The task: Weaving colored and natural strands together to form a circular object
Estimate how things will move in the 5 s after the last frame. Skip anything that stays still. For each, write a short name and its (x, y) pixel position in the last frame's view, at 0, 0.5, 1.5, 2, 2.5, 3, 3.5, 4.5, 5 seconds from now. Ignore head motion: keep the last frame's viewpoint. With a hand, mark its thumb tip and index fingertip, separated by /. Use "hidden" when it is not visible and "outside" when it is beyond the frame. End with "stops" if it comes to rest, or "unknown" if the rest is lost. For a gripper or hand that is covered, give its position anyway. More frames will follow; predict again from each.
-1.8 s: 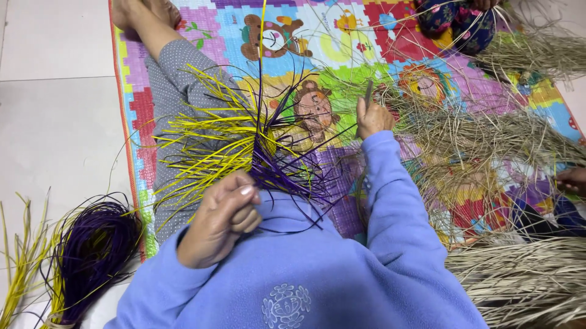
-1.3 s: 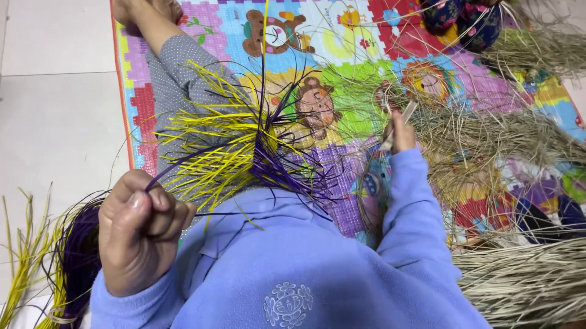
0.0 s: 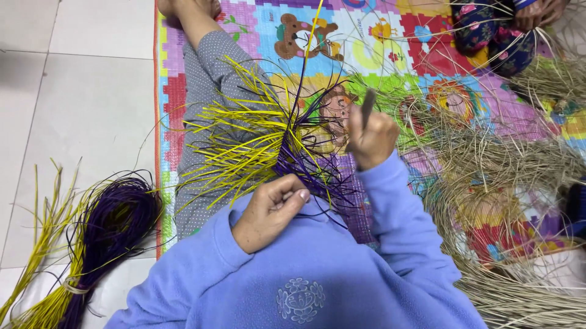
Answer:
small knife: (367, 108) (462, 81) (346, 138) (502, 58) (373, 130) (417, 122) hidden hidden (370, 92)
single purple strand: (325, 169) (363, 148) (315, 165) (369, 136) (318, 161) (352, 181) (319, 185) (290, 162) (323, 150)
left hand: (302, 194)/(306, 203) (290, 190)/(292, 201) (298, 181)/(304, 190) (292, 185)/(296, 195) (307, 176)/(311, 171) (308, 210)/(312, 200) (311, 185)/(319, 176) (297, 182)/(296, 184) (275, 193)/(277, 196)
right hand: (352, 108)/(360, 130) (455, 77)/(446, 103) (327, 123)/(338, 136) (487, 54)/(464, 75) (371, 121)/(344, 142) (389, 121)/(405, 139) (314, 184)/(335, 176) (290, 152)/(302, 158) (363, 94)/(369, 119)

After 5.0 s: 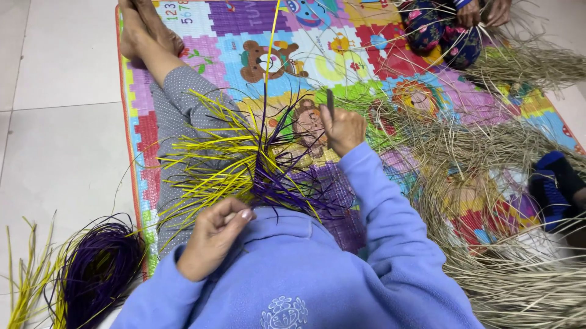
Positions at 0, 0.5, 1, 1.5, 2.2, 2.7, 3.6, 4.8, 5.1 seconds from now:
small knife: (330, 104) (366, 102) (427, 76) (388, 81) (342, 86) (388, 106) hidden (343, 173) hidden
single purple strand: (291, 166) (249, 185) (298, 163) (259, 208) (268, 164) (236, 177) (265, 198) (153, 226) (282, 208)
left hand: (247, 217)/(250, 219) (127, 257)/(141, 259) (191, 224)/(198, 222) (257, 211)/(264, 217) (196, 215)/(209, 221) (77, 241)/(88, 249) (267, 215)/(262, 212) (118, 257)/(115, 244) (274, 237)/(274, 233)
right hand: (323, 107)/(334, 129) (360, 102)/(364, 123) (410, 78)/(393, 93) (258, 206)/(265, 204) (334, 82)/(331, 106) (384, 102)/(376, 121) (264, 196)/(277, 197) (336, 167)/(344, 170) (307, 182)/(297, 192)

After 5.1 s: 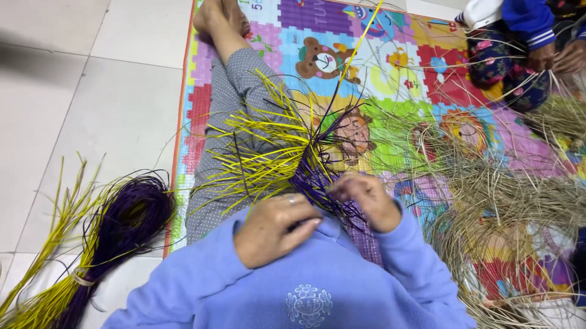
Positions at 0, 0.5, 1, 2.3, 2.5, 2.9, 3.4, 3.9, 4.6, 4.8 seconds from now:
yellow and purple woven piece: (307, 164) (307, 164) (307, 164) (292, 171) (279, 175) (272, 174) (274, 173) (275, 177) (280, 175) (280, 175)
single purple strand: (322, 201) (332, 209) (391, 166) (287, 156) (275, 160) (260, 162) (260, 162) (257, 167) (246, 172) (248, 170)
left hand: (314, 225)/(315, 221) (311, 199)/(313, 197) (273, 172)/(270, 175) (273, 159)/(272, 158) (258, 168)/(249, 169) (240, 176)/(234, 177) (244, 172)/(245, 173) (241, 179)/(239, 181) (215, 189)/(214, 191) (215, 187)/(213, 189)
right hand: (350, 183)/(335, 192) (361, 217)/(351, 224) (502, 159)/(515, 146) (298, 159)/(302, 156) (292, 159)/(296, 156) (282, 158)/(280, 154) (275, 154)/(269, 143) (277, 161)/(272, 158) (282, 161)/(278, 157) (284, 160)/(280, 156)

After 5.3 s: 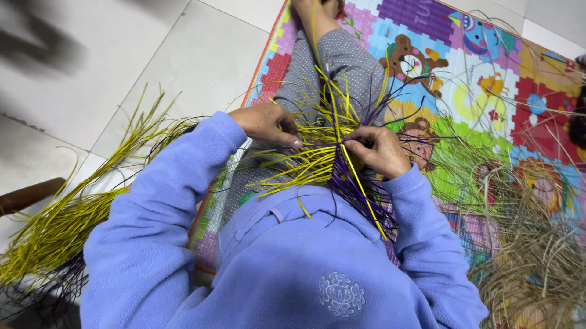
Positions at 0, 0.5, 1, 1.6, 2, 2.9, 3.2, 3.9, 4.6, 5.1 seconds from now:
yellow and purple woven piece: (341, 160) (341, 162) (344, 163) (345, 164) (350, 161) (352, 151) (348, 156) stops
single purple strand: (320, 144) (340, 144) hidden hidden hidden hidden hidden hidden hidden hidden
left hand: (297, 149)/(293, 143) (337, 147)/(332, 150) (341, 147)/(335, 150) (339, 151)/(336, 152) (343, 154)/(336, 152) (345, 149)/(334, 148) (349, 151)/(343, 154) (344, 144)/(339, 148) (349, 146)/(340, 148) (348, 147)/(345, 152)
right hand: (350, 148)/(347, 142) (352, 149)/(348, 143) (348, 158)/(354, 148) (349, 154)/(347, 151) (356, 128)/(356, 121) (336, 174)/(341, 175) (341, 163)/(338, 159) (356, 173)/(352, 179) (351, 154)/(360, 146) (351, 153)/(361, 144)

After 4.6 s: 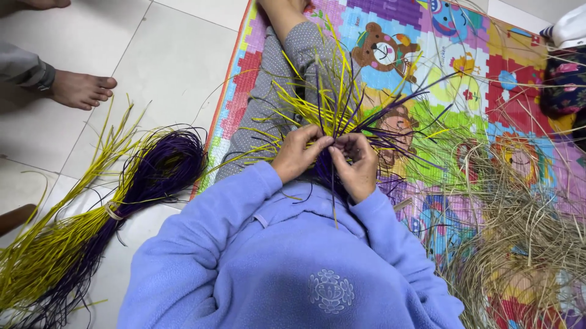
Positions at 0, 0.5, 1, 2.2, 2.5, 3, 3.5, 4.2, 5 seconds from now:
left hand: (329, 142)/(320, 144) (328, 142)/(325, 148) (329, 143)/(327, 148) (315, 149)/(322, 150) (314, 146)/(322, 146) (324, 145)/(326, 148) (329, 149)/(326, 150) (327, 151)/(324, 151) (331, 155)/(328, 155)
right hand: (332, 149)/(339, 141) (332, 148)/(340, 138) (333, 148)/(337, 140) (334, 152)/(331, 144) (334, 152)/(331, 144) (337, 147)/(332, 141) (333, 159)/(340, 153) (336, 166)/(338, 164) (342, 147)/(336, 139)

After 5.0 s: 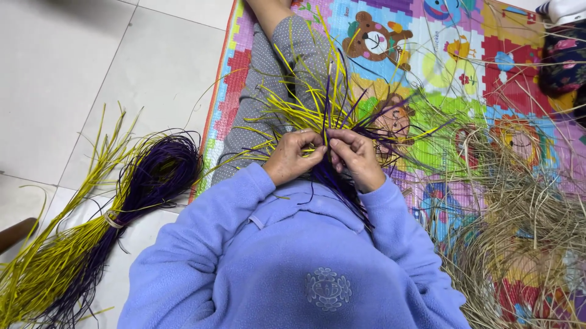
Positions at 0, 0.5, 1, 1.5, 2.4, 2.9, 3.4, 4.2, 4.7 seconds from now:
left hand: (323, 151)/(320, 151) (325, 151)/(318, 151) (314, 146)/(315, 148) (312, 148)/(316, 146) (316, 150)/(318, 149) (317, 151)/(314, 149) (322, 157)/(318, 151) (307, 129)/(300, 153) (317, 159)/(312, 151)
right hand: (334, 142)/(328, 134) (327, 147)/(327, 138) (328, 156)/(325, 157) (328, 155)/(326, 151) (325, 157)/(320, 155) (328, 141)/(328, 138) (319, 167)/(327, 165) (308, 172)/(319, 174) (308, 173)/(317, 174)

